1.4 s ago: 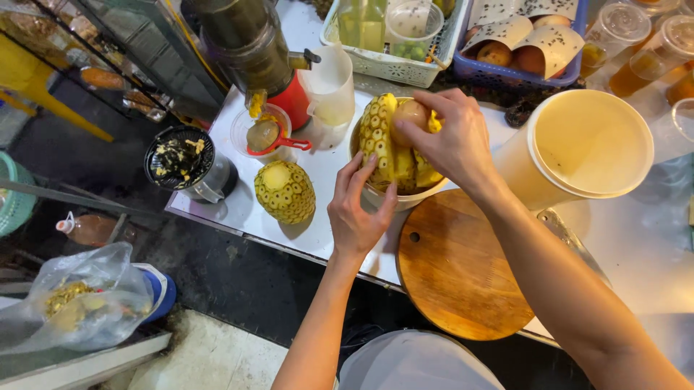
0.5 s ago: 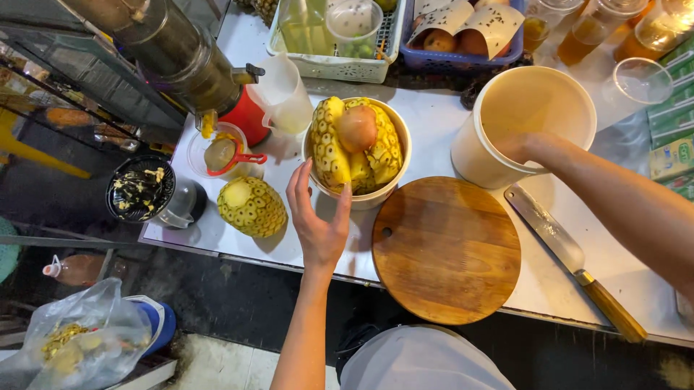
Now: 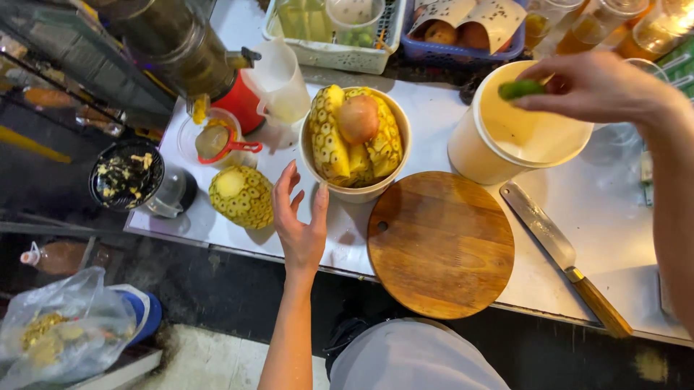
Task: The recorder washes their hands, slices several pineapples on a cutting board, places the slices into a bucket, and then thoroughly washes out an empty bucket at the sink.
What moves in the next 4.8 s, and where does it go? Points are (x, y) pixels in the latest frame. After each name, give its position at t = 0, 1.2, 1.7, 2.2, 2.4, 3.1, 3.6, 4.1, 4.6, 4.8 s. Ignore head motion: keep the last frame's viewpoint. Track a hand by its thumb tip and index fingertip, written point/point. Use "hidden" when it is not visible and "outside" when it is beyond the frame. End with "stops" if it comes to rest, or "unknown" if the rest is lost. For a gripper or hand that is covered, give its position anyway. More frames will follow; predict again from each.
empty cream plastic bucket: (520, 128) (520, 128) (548, 152) (197, 201) outside outside outside outside outside outside
green lime: (522, 90) (369, 174) (369, 174) hidden hidden hidden hidden hidden hidden hidden
left hand: (326, 190)/(293, 164) (335, 201)/(312, 175) (359, 261)/(342, 235) (124, 378)/(148, 356) outside outside outside outside outside outside
right hand: (518, 116)/(518, 95) (530, 147)/(564, 132) (602, 184)/(603, 168) (162, 185)/(155, 157) outside outside outside outside outside outside

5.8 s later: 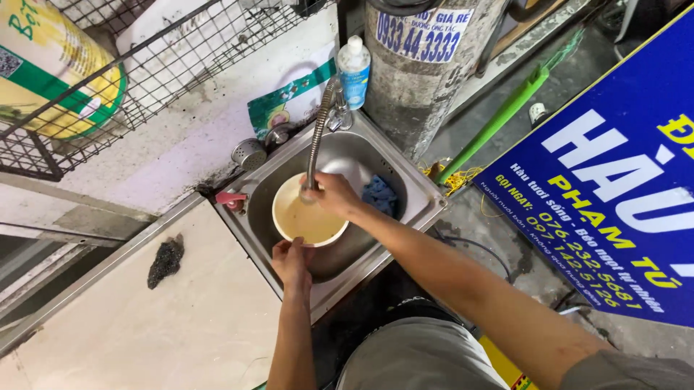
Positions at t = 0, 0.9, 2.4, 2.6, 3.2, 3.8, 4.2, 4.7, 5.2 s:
empty cream plastic bucket: (309, 212) (312, 217) (319, 216) (323, 216) (314, 215) (316, 209) (320, 207) (290, 200) (282, 194)
flexible metal faucet hose: (317, 146) (313, 147) (319, 155) (314, 140) (311, 149) (330, 150) (330, 139) (337, 138) (337, 141)
left hand: (299, 235)/(292, 237) (301, 210)/(315, 209) (288, 215)/(285, 219) (289, 220)/(283, 218) (286, 223)/(276, 217) (294, 218)/(283, 209) (300, 208)/(288, 197) (326, 220)/(323, 195) (322, 222)/(326, 200)
right hand: (306, 198)/(304, 188) (326, 152)/(327, 116) (313, 216)/(302, 203) (299, 198)/(291, 191) (303, 212)/(297, 205) (337, 212)/(330, 206) (335, 187)/(330, 182) (352, 187)/(350, 180) (350, 190)/(347, 185)

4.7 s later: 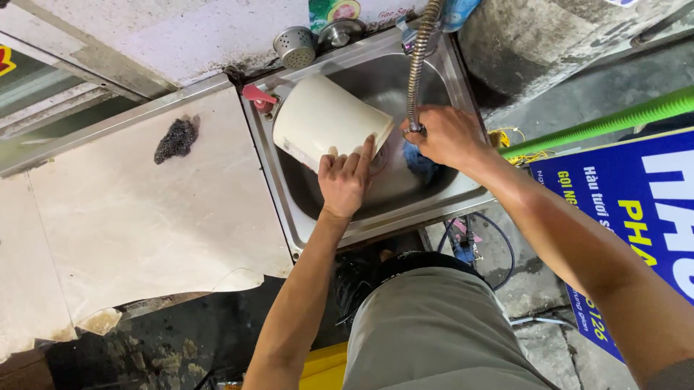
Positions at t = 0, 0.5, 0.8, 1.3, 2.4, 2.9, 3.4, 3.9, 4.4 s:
empty cream plastic bucket: (329, 125) (322, 117) (334, 136) (348, 147) (374, 152) (374, 151) (385, 151) (371, 156) (355, 156)
blue cleaning cloth: (419, 160) (419, 160) (419, 160) (419, 160) (387, 139) (361, 127) (316, 121) (379, 133) (380, 119)
flexible metal faucet hose: (416, 67) (415, 71) (415, 74) (398, 72) stops
left hand: (361, 162)/(369, 134) (356, 166)/(370, 144) (350, 158)/(352, 128) (317, 153)/(309, 136) (333, 145)/(336, 139) (327, 140)/(336, 143) (341, 133)/(340, 123) (336, 146)/(325, 139) (326, 143)/(321, 147)
right hand: (407, 136)/(407, 126) (403, 139)/(401, 130) (401, 143)/(398, 134) (403, 124)/(396, 119) (401, 126)/(400, 109) (393, 129)/(387, 109) (349, 119)/(341, 105) (390, 126)/(403, 117) (372, 130)/(377, 106)

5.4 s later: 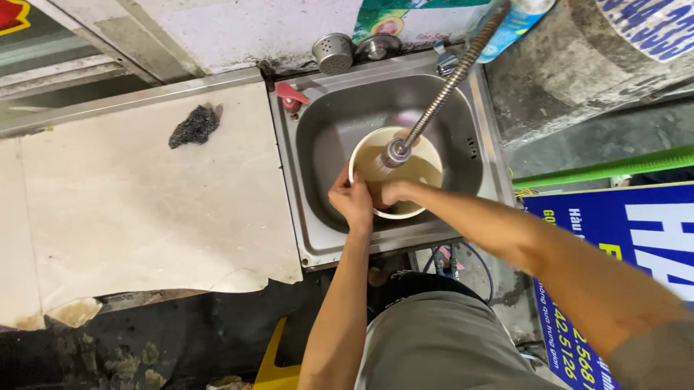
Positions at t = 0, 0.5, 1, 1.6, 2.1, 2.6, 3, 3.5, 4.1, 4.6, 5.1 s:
blue cleaning cloth: hidden hidden hidden hidden hidden hidden (377, 191) (428, 157) (423, 145) (429, 148) (429, 148)
flexible metal faucet hose: (442, 95) (442, 95) (442, 95) (442, 95) (442, 95) (442, 95) (442, 95) (442, 95) (442, 95) (450, 82) (437, 79)
left hand: (354, 166)/(350, 159) (355, 165)/(354, 159) (350, 179)/(347, 167) (347, 168)/(347, 159) (346, 167)/(346, 162) (344, 166)/(342, 158) (365, 161)/(359, 146) (384, 138)/(392, 139) (371, 141)/(383, 142) (377, 146)/(381, 139) (364, 156)/(364, 120)
right hand: (365, 202)/(362, 202) (382, 219)/(390, 218) (351, 197)/(347, 187) (370, 181)/(370, 172) (369, 182)/(370, 175) (364, 185)/(366, 182) (374, 190)/(378, 188) (443, 140)/(428, 150) (426, 143)/(429, 144) (391, 156)/(404, 137) (382, 140)/(385, 130)

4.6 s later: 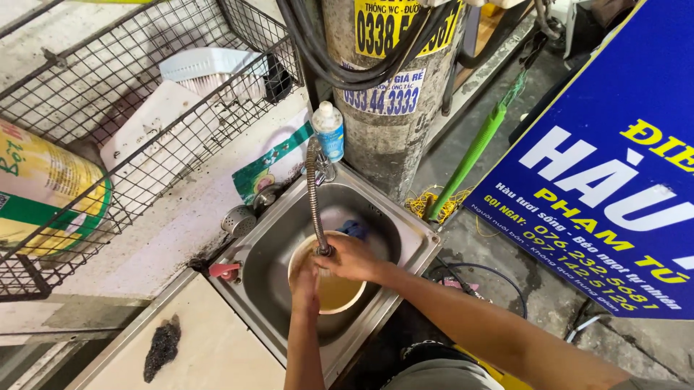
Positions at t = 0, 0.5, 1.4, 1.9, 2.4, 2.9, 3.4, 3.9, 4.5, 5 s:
left hand: (312, 257)/(313, 250) (305, 273)/(288, 248) (297, 269)/(287, 255) (297, 265)/(286, 253) (324, 268)/(318, 267) (321, 249)/(324, 244) (322, 249)/(334, 242) (307, 254)/(320, 248) (317, 262)/(325, 257) (314, 253)/(327, 245)
right hand: (318, 262)/(317, 243) (305, 255)/(304, 246) (312, 269)/(311, 261) (317, 246)/(320, 240) (321, 248)/(321, 240) (326, 263)/(323, 257) (317, 263)/(317, 243) (321, 256)/(325, 242) (313, 260)/(315, 259) (328, 258)/(323, 247)

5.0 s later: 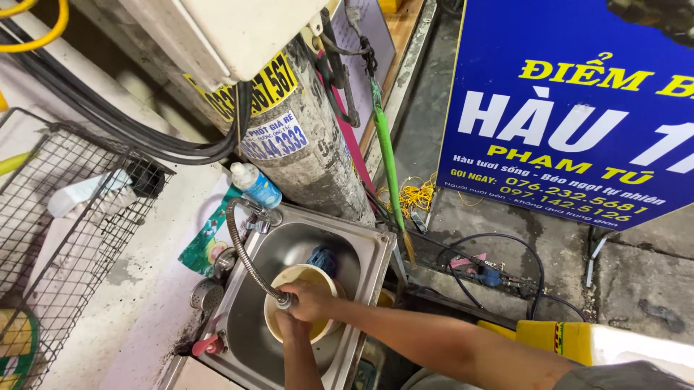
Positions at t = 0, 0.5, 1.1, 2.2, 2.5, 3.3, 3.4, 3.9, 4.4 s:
empty cream plastic bucket: (304, 303) (304, 303) (303, 305) (303, 312) (300, 318) (299, 329) stops
flexible metal faucet hose: (242, 256) (245, 253) (248, 249) (255, 239) stops
left hand: (284, 293)/(295, 281) (299, 286)/(307, 290) (306, 317)/(301, 318) (328, 335)/(309, 343) (324, 334)/(304, 337) (308, 306)/(300, 309) (307, 304)/(294, 315) (301, 291)/(283, 307) (285, 287)/(283, 303)
right hand: (286, 295)/(280, 286) (286, 310)/(283, 292) (294, 304)/(290, 299) (308, 279)/(313, 270) (308, 277)/(313, 268) (309, 282)/(308, 269) (309, 282)/(308, 272) stops

